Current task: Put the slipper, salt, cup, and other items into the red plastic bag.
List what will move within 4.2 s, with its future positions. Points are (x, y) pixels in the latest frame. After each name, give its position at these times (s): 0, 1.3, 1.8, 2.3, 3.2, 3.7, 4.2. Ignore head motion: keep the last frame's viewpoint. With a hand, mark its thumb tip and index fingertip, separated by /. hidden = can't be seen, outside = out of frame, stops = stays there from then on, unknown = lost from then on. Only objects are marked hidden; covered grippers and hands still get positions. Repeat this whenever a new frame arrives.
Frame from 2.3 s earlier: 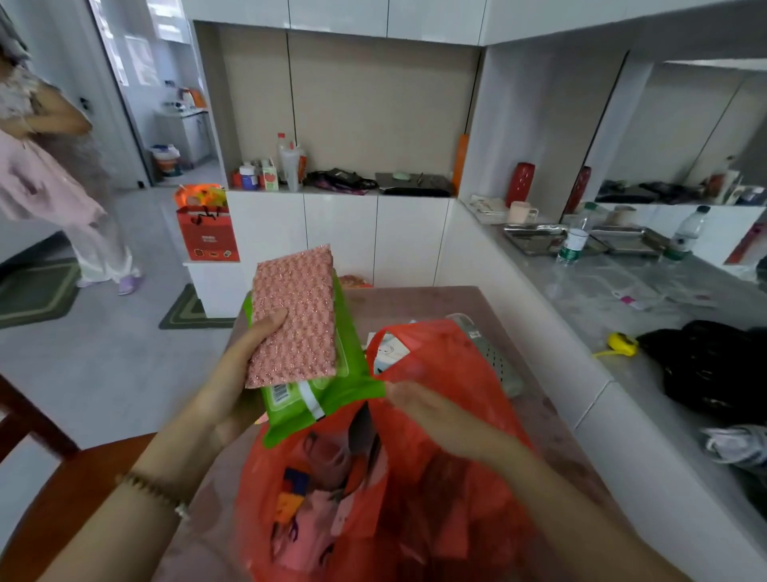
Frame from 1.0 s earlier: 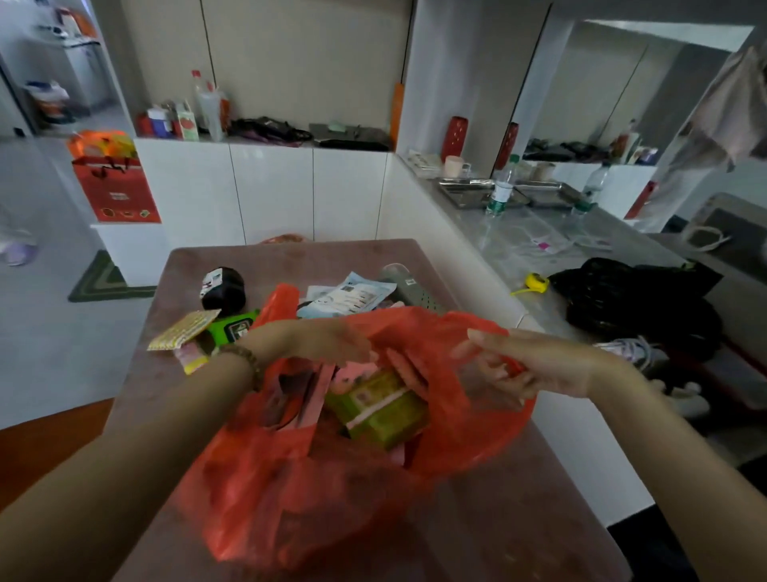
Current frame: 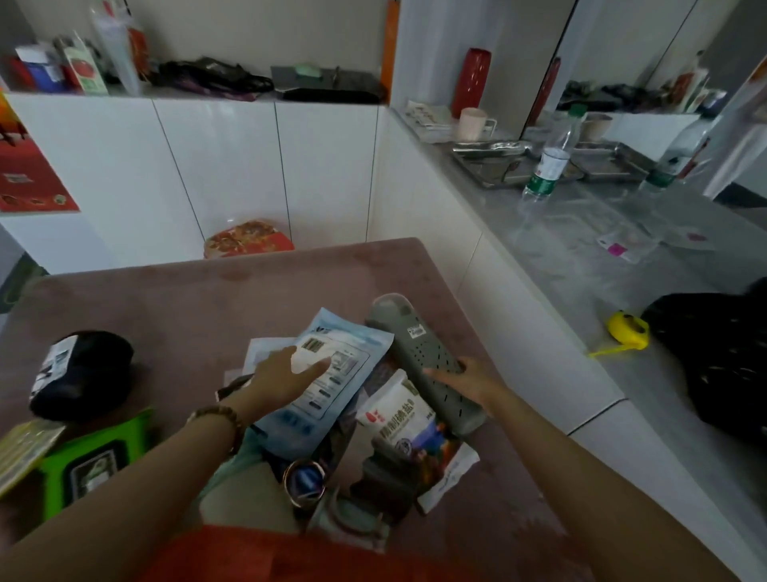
red plastic bag: (336, 560) outside outside outside outside outside (277, 581)
grey-green perforated holder: (425, 362) hidden hidden outside outside stops
blue and white flat packet: (321, 382) (321, 382) (321, 382) (321, 382) (321, 382) (294, 372) (277, 369)

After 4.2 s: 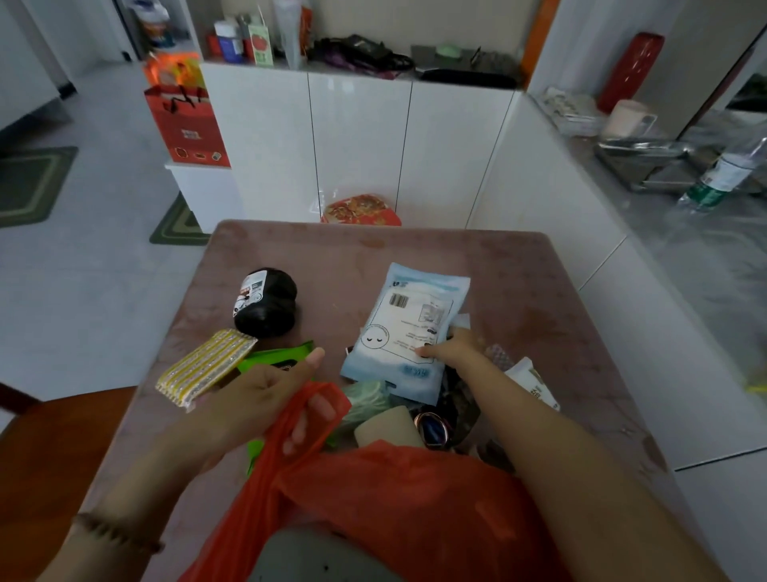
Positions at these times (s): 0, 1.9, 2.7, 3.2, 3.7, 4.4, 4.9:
blue and white flat packet: (407, 332) outside stops
white salt packet: (531, 384) (531, 384) (531, 384) (525, 418) (519, 381) (506, 326) (517, 289)
brown woven sponge: hidden hidden (480, 373) (480, 373) (479, 340) (470, 313) (474, 273)

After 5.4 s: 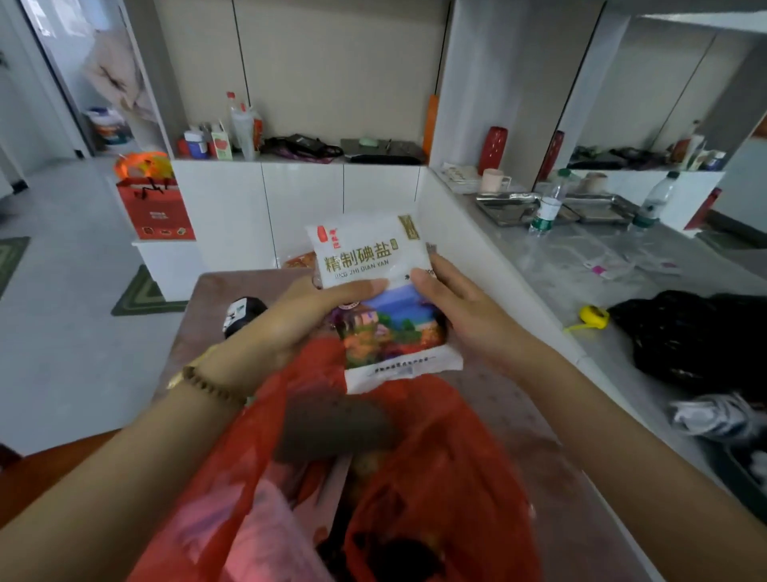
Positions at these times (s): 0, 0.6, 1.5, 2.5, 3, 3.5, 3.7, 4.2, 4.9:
red plastic bag: (360, 480) (342, 531) (350, 494) (363, 473) (363, 473) (363, 473) (363, 473) (363, 473) (349, 519)
white salt packet: (383, 300) (256, 485) (457, 529) hidden hidden hidden hidden hidden hidden
brown woven sponge: (343, 299) (210, 370) (376, 429) stops
packaged dark insoles and black cards: (363, 334) (363, 334) (363, 334) (363, 334) (358, 328) (362, 267) (341, 265) (198, 420) outside
left hand: (387, 296)/(384, 274) (285, 432)/(282, 401) (378, 318)/(373, 337) (332, 328)/(323, 346) (351, 323)/(350, 321) (354, 263)/(360, 261) (335, 249)/(341, 245) (220, 346)/(222, 324) (226, 407)/(235, 398)
right hand: (410, 276)/(394, 267) (458, 536)/(410, 526) (461, 397)/(435, 429) (375, 326)/(393, 340) (367, 327)/(375, 325) (384, 251)/(385, 254) (387, 236)/(386, 250) (376, 486)/(358, 528) (364, 548)/(333, 564)

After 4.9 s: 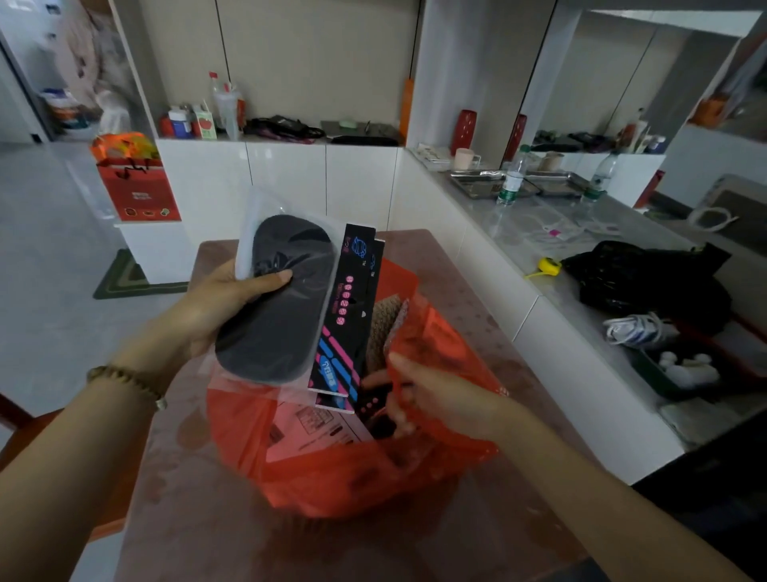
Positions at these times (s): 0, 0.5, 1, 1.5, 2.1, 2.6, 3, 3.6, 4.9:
red plastic bag: (354, 432) (365, 408) (386, 400) (356, 382) (359, 346) (359, 346) (359, 346) (377, 323) (369, 388)
packaged dark insoles and black cards: (300, 306) (371, 352) (413, 358) (414, 393) stops
beige cup with gold ring handle: (349, 309) (349, 309) (349, 309) (349, 309) (349, 309) (354, 321) (354, 307) (388, 236) (360, 414)
smoky transparent cup: (393, 295) (393, 295) (393, 295) (393, 295) (393, 295) (396, 289) (383, 271) (447, 200) (362, 268)
left hand: (293, 273)/(298, 268) (380, 324)/(382, 326) (438, 338)/(422, 314) (329, 210)/(327, 238) (330, 284)/(320, 282) (355, 309)/(347, 317) (350, 287)/(349, 299) (329, 270)/(310, 279) (223, 246)/(219, 265)
right hand: (388, 359)/(364, 387) (541, 258)/(495, 262) (500, 250)/(464, 252) (395, 231)/(399, 286) (384, 266)/(395, 279) (388, 281)/(385, 296) (382, 259)/(369, 280) (464, 184)/(430, 191) (357, 246)/(333, 271)

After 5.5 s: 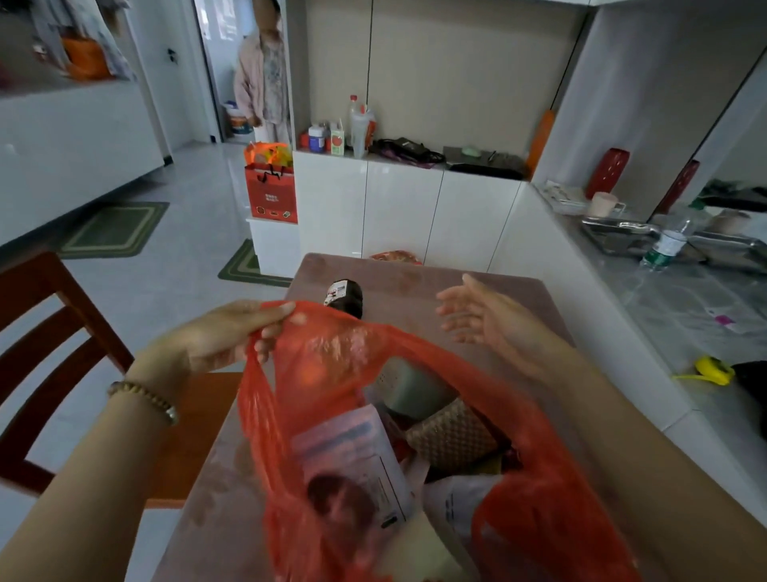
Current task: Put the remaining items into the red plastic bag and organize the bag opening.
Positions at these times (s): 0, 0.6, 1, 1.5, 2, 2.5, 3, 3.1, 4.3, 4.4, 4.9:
red plastic bag: (413, 456) (401, 461) (401, 461) (401, 461) (401, 461) (401, 461) (401, 461) (401, 461) (425, 482) (424, 481) (423, 466)
yellow striped sponge: (307, 332) (307, 332) (304, 332) (342, 347) (356, 362) (375, 326) (369, 271) (375, 268) (357, 422) (353, 438) (378, 454)
pale green small container: (399, 341) (399, 341) (395, 349) (380, 301) (373, 341) (403, 299) (411, 280) (417, 279) (410, 414) (401, 426) (327, 460)
pink and yellow small container: (309, 363) (309, 363) (309, 363) (309, 363) (312, 365) (317, 316) hidden hidden hidden hidden hidden
left hand: (298, 306)/(305, 331) (300, 335)/(293, 351) (301, 327)/(277, 342) (328, 322)/(321, 314) (320, 344)/(292, 340) (316, 301)/(316, 309) (369, 270)/(377, 270) (368, 285)/(377, 279) (312, 305)/(345, 291) (312, 300)/(344, 290) (312, 275)/(344, 284)
right hand: (463, 279)/(435, 299) (392, 317)/(404, 325) (382, 339)/(400, 339) (376, 294)/(369, 303) (358, 325)/(357, 331) (392, 275)/(375, 290) (406, 252)/(366, 257) (414, 249)/(375, 248) (373, 459)/(375, 418) (363, 467)/(366, 413) (445, 314)/(433, 320)

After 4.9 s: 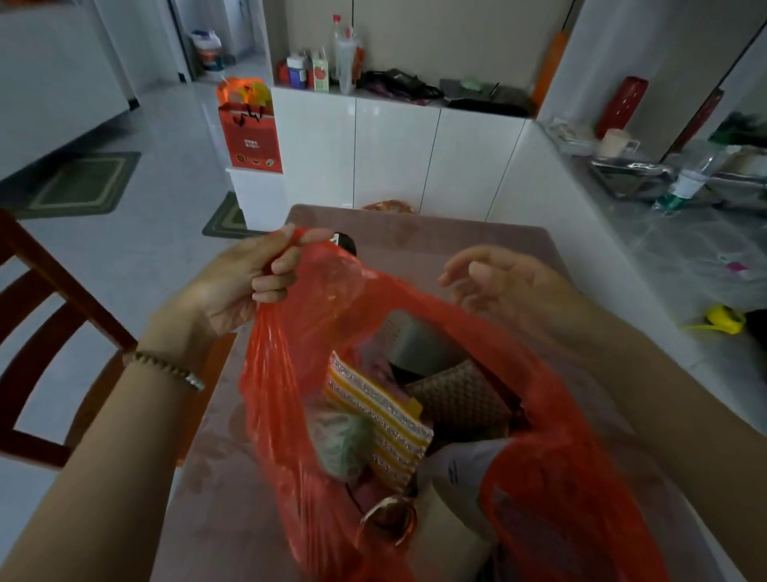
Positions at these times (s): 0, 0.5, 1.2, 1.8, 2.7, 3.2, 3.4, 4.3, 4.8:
red plastic bag: (425, 426) (377, 404) (400, 409) (403, 416) (372, 396) (401, 398) (423, 406) (418, 428) (433, 415)
green wipes pack with black lid: hidden (346, 294) (386, 217) (365, 377) (346, 346) stops
black roll with white label: (344, 244) (344, 244) (344, 244) (344, 244) (330, 248) (331, 226) (339, 194) outside outside
left hand: (294, 227)/(334, 237) (304, 252)/(336, 276) (289, 236)/(322, 249) (267, 216)/(309, 243) (279, 252)/(322, 282) (272, 245)/(313, 266) (260, 232)/(303, 253) (310, 244)/(296, 283) (308, 226)/(341, 262)
right hand: (460, 272)/(444, 279) (348, 273)/(370, 293) (367, 211)/(372, 206) (345, 373)/(362, 314) (316, 235)/(357, 237) (320, 227)/(332, 228) (350, 206)/(343, 199) (424, 562)/(465, 520) (674, 550)/(669, 510)

